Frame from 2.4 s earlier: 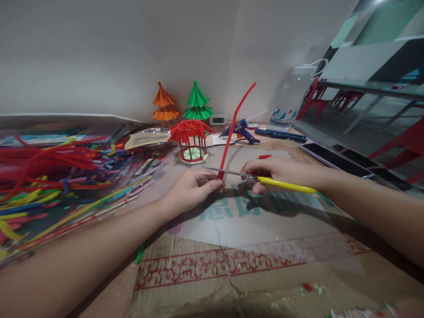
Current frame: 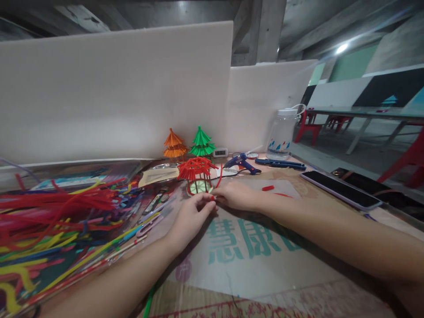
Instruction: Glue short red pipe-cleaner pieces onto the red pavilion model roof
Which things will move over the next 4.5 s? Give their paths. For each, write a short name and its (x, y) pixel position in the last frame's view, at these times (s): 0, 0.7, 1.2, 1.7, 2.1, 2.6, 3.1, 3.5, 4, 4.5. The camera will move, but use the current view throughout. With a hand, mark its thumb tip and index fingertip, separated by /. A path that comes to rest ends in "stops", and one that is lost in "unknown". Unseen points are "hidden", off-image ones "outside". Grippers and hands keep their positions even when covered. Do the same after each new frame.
long red pipe cleaner: (221, 174) (227, 165) (216, 138) (215, 140) (216, 144) (215, 147) (213, 146) (216, 147) (212, 149) (216, 143)
left hand: (217, 201)/(217, 201) (215, 197)/(215, 203) (217, 201)/(218, 203) (221, 205)/(222, 207) (221, 207)/(220, 210) stops
right hand: (216, 199)/(214, 200) (222, 184)/(226, 181) (217, 195)/(222, 196) (216, 197)/(220, 197) stops

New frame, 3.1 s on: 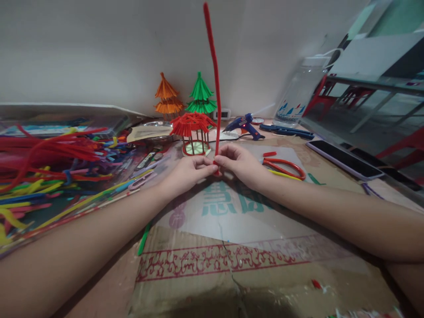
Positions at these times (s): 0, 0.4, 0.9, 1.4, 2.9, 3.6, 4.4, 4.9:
scissors with yellow and red handles: (276, 169) (276, 169) (276, 169) (276, 169) (269, 170) (266, 173) (266, 175) (267, 178)
long red pipe cleaner: (217, 87) (220, 88) (216, 91) (222, 83) (221, 100) (231, 81) (231, 93) (211, 124)
right hand: (213, 158)/(218, 158) (211, 160)/(218, 159) (213, 157)/(218, 158) (211, 158)/(218, 158) (264, 179)/(258, 170) (257, 186)/(254, 176) (255, 186)/(254, 180) (255, 184)/(256, 183)

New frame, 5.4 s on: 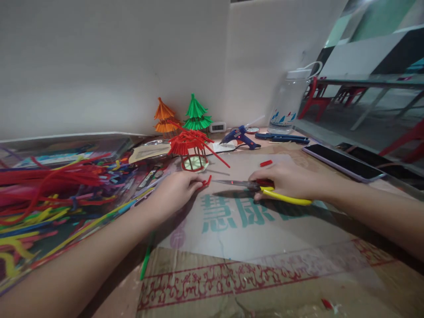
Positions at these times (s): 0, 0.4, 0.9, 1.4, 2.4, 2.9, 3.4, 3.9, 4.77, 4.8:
scissors with yellow and red handles: (261, 188) (258, 192) (254, 196) stops
long red pipe cleaner: (205, 146) (205, 146) (205, 146) (193, 139) (205, 122) (202, 133) (209, 129) (206, 132) (207, 138) (207, 137)
left hand: (205, 184)/(206, 187) (196, 178)/(196, 177) (214, 181)/(208, 181) (205, 170)/(209, 165) (211, 176)/(212, 180) (213, 177)/(214, 183) (213, 178)/(214, 184) (214, 179)/(214, 186) (211, 177)/(212, 186) (211, 177)/(212, 185)
right hand: (253, 197)/(253, 190) (257, 200)/(248, 190) (256, 197)/(245, 192) (211, 165)/(214, 165) (210, 170)/(211, 174) (208, 172)/(212, 174) (208, 170)/(214, 170) (207, 172)/(213, 172) stops

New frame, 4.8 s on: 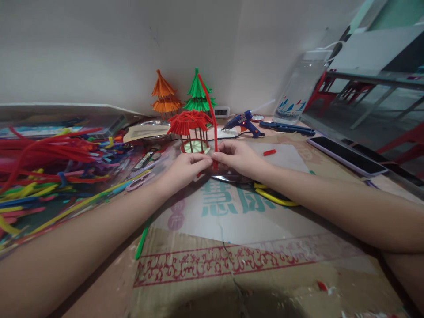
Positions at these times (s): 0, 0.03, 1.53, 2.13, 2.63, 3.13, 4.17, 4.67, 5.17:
scissors with yellow and red handles: (256, 186) (256, 186) (256, 186) (256, 186) (256, 186) (256, 186) (256, 182) (261, 178) (260, 171)
right hand: (209, 154)/(215, 158) (209, 154)/(216, 158) (209, 157)/(214, 159) (209, 156)/(216, 159) (209, 156)/(215, 158) (208, 156)/(215, 157) (266, 188)/(250, 176) (262, 179)/(249, 176) unknown

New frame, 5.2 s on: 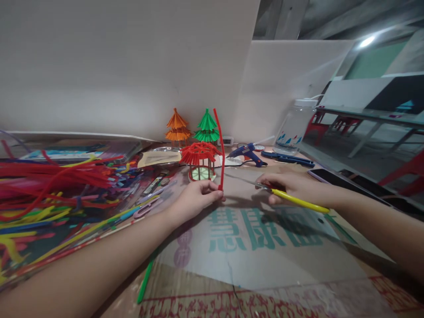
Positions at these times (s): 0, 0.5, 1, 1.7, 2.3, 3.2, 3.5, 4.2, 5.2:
long red pipe cleaner: (223, 148) (225, 144) (226, 145) (226, 142) (227, 142) (224, 144) (225, 143) (230, 142) (230, 140)

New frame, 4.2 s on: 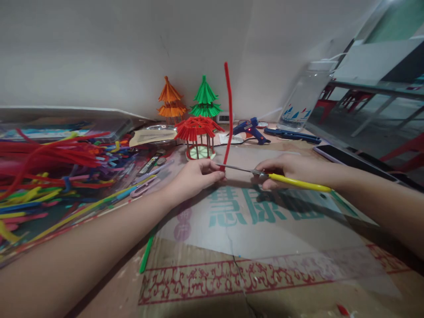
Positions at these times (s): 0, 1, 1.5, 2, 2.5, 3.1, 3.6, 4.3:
scissors with yellow and red handles: (270, 176) (270, 175) (271, 177) (265, 189) (260, 201) (256, 203) stops
long red pipe cleaner: (231, 115) (231, 112) (228, 114) (231, 151) (231, 151) (231, 151) (232, 136) (245, 119)
short red pipe-cleaner piece: (222, 169) (222, 168) (222, 169) (222, 168) (213, 158) (213, 155) (214, 158) (222, 166)
left hand: (226, 175)/(221, 176) (225, 175)/(221, 177) (226, 176)/(221, 176) (225, 173)/(221, 175) (216, 164)/(217, 158) (217, 158)/(213, 159) (220, 162)/(217, 158) (224, 167)/(222, 172)

